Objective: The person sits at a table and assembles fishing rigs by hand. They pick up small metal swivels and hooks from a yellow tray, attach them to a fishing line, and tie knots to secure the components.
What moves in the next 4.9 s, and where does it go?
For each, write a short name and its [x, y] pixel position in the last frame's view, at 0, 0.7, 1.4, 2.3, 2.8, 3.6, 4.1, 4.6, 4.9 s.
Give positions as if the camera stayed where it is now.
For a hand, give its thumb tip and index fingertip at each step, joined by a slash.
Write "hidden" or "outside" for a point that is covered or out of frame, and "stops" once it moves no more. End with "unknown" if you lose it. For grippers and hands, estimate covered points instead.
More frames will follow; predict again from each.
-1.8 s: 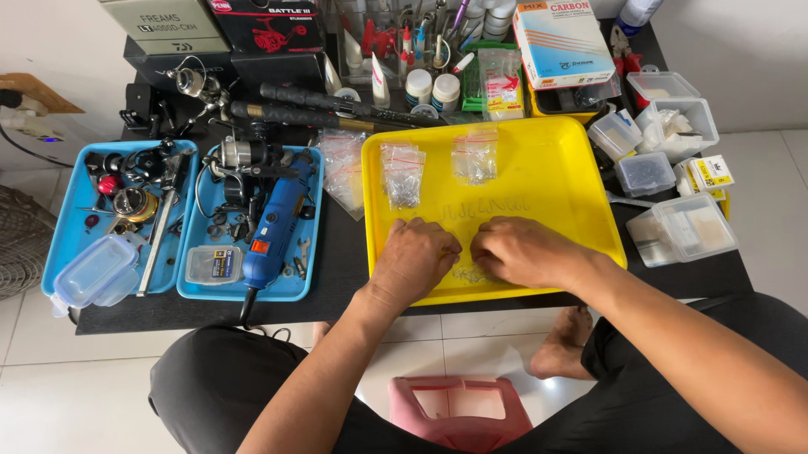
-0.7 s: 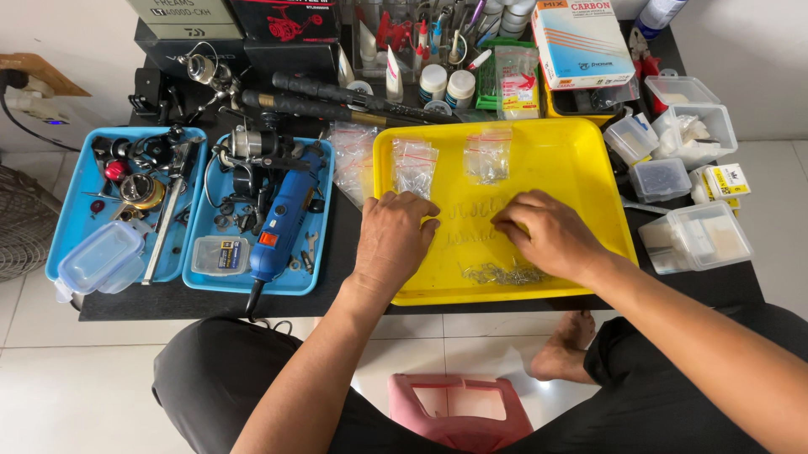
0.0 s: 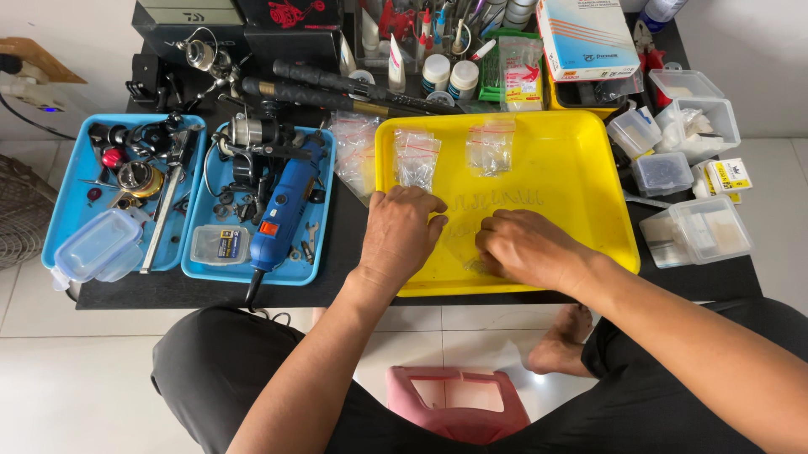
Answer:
left hand: [441, 218]/[442, 209] [480, 256]/[485, 247] [491, 251]/[493, 245] [467, 227]/[466, 221] [463, 229]/[466, 222] [461, 228]/[461, 223] [449, 215]/[450, 208] [448, 218]/[450, 209] [470, 240]/[474, 233]
right hand: [488, 252]/[488, 256] [494, 253]/[495, 260] [504, 249]/[506, 260] [513, 231]/[503, 223] [507, 221]/[501, 210] [517, 228]/[517, 226] [562, 218]/[562, 213] [555, 224]/[560, 219] [510, 242]/[504, 241]

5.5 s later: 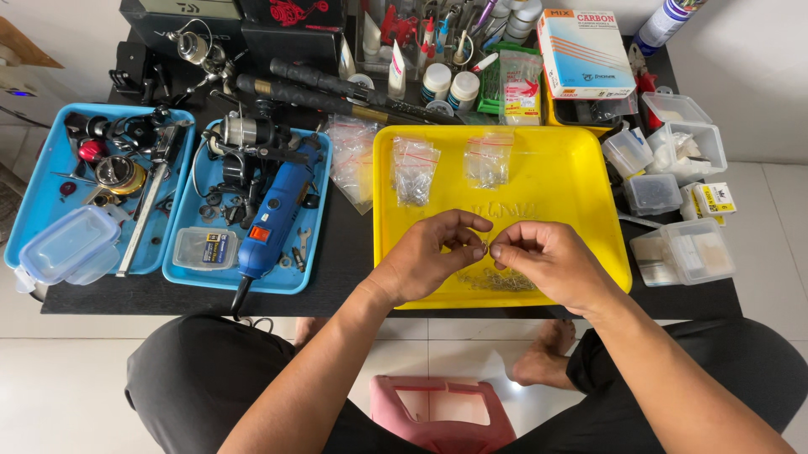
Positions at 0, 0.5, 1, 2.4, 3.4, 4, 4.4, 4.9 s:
left hand: [480, 252]/[488, 227] [458, 258]/[473, 248] [450, 267]/[452, 263] [490, 277]/[484, 277] [478, 270]/[473, 273] [449, 272]/[449, 268] stops
right hand: [491, 250]/[489, 255] [520, 285]/[531, 287] [482, 278]/[483, 277] [496, 273]/[494, 275] [509, 271]/[511, 275] [485, 274]/[491, 276] [489, 268]/[494, 268] [509, 248]/[507, 249]

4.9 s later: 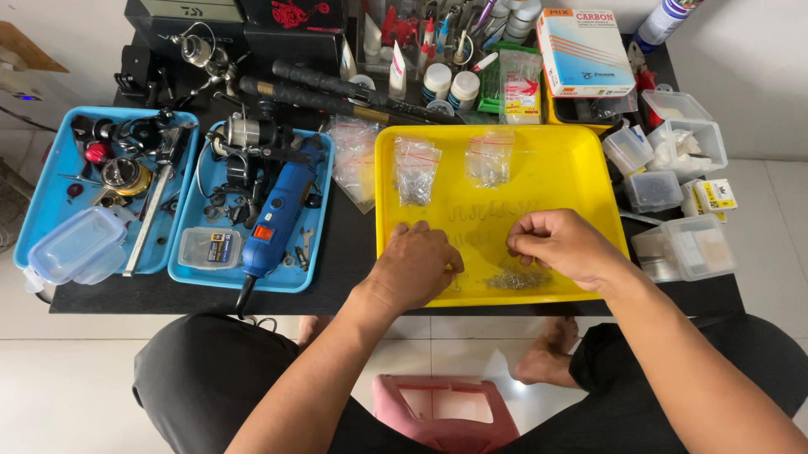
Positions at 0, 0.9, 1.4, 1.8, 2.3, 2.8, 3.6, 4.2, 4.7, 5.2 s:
bunch of small metal fishing hooks: [514, 280] [514, 280] [497, 278] [519, 277] stops
left hand: [450, 270]/[455, 267] [440, 247]/[442, 239] [441, 248]/[445, 240] [443, 248]/[445, 240] [441, 246]/[442, 237] [437, 245]/[440, 236] [435, 242]/[439, 232] [438, 245]/[439, 235] [461, 261]/[466, 250] [485, 273]/[487, 269]
right hand: [511, 244]/[510, 246] [502, 257]/[499, 257] [483, 266]/[483, 267] [517, 239]/[518, 242] [514, 227]/[519, 226] [494, 239]/[504, 234] [476, 247]/[482, 244] [474, 280]/[480, 280] [483, 256]/[482, 264] [495, 251]/[492, 258]

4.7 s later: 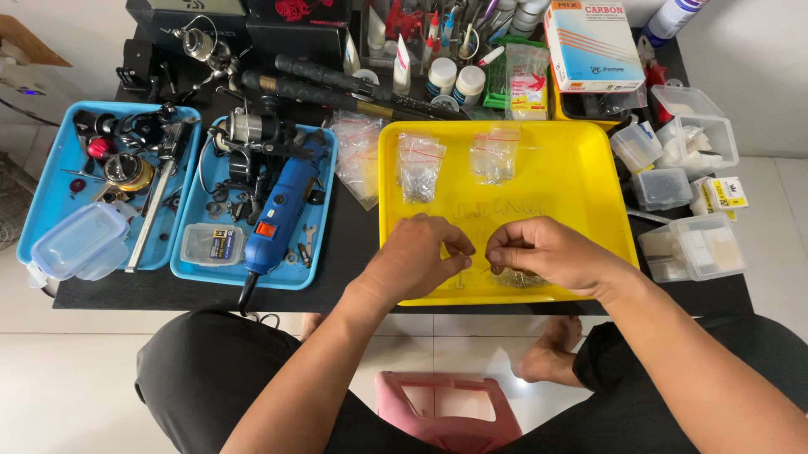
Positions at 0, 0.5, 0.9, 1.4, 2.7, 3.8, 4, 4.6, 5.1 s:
left hand: [465, 259]/[470, 248] [489, 271]/[491, 267] [465, 273]/[468, 271] [471, 278]/[473, 277] [462, 234]/[460, 230] [503, 266]/[501, 268] [487, 253]/[487, 255] [474, 246]/[475, 244] [477, 245]/[478, 244]
right hand: [486, 254]/[486, 262] [499, 249]/[496, 256] [497, 260]/[498, 262] [520, 278]/[521, 273] [515, 264]/[526, 273] [511, 257]/[507, 267] [539, 226]/[533, 230] [528, 225]/[527, 231] [521, 236]/[527, 229]

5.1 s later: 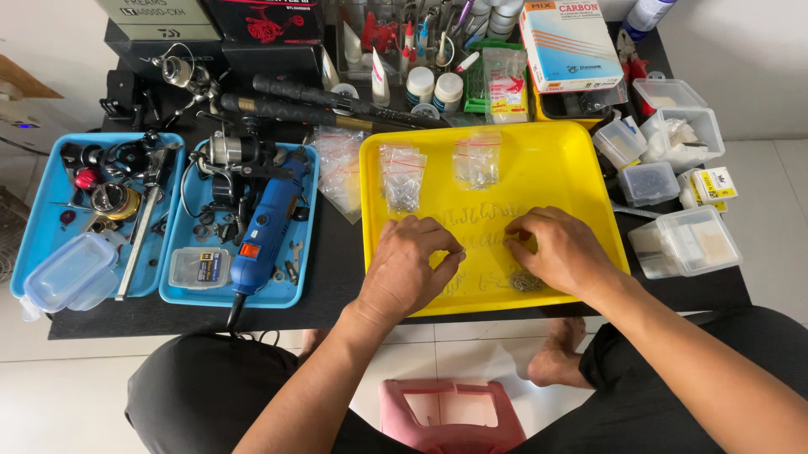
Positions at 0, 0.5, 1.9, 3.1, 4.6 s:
left hand: [459, 254]/[459, 252] [463, 256]/[464, 252] [430, 241]/[430, 232] [428, 242]/[428, 235] [322, 186]/[331, 164]
right hand: [505, 240]/[512, 233] [497, 270]/[500, 271] [511, 263]/[507, 263] [476, 247]/[487, 246] [540, 221]/[547, 217]

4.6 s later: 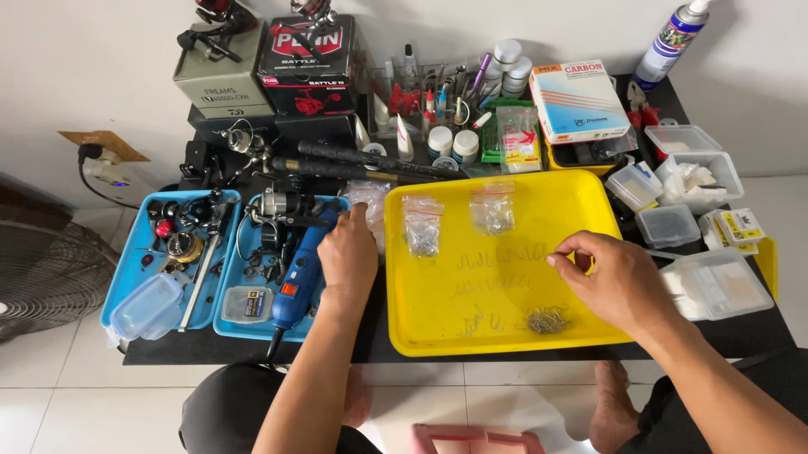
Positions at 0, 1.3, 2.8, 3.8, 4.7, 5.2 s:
small clear zip bag: [364, 204] [496, 244] [493, 253] [484, 265] [485, 266] [488, 273]
left hand: [354, 232]/[363, 212] [491, 249]/[492, 238] [492, 246]/[488, 235] [514, 289]/[504, 229] [503, 276]/[498, 244] [515, 295]/[507, 249]
right hand: [553, 262]/[560, 258] [504, 231]/[497, 232] [497, 251]/[500, 260] [497, 261]/[502, 245] [501, 263]/[501, 249] [501, 271]/[499, 240]

